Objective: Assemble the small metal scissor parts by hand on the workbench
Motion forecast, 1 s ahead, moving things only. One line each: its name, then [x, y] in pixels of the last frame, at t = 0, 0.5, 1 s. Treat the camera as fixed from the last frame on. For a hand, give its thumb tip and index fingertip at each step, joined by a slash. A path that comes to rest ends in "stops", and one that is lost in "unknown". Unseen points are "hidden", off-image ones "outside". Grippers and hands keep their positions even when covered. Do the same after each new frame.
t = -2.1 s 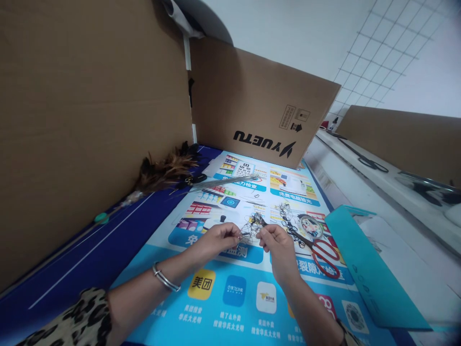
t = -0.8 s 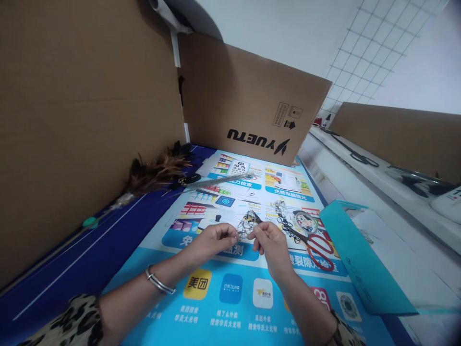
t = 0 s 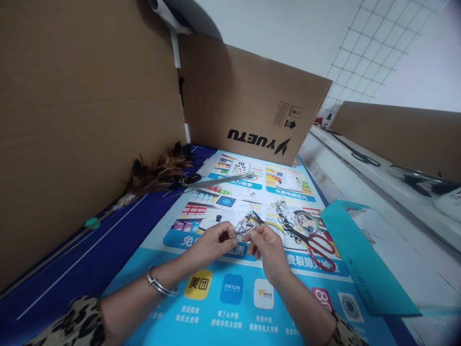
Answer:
left hand: [237, 240]/[233, 240] [237, 239]/[236, 236] [234, 231]/[233, 233]

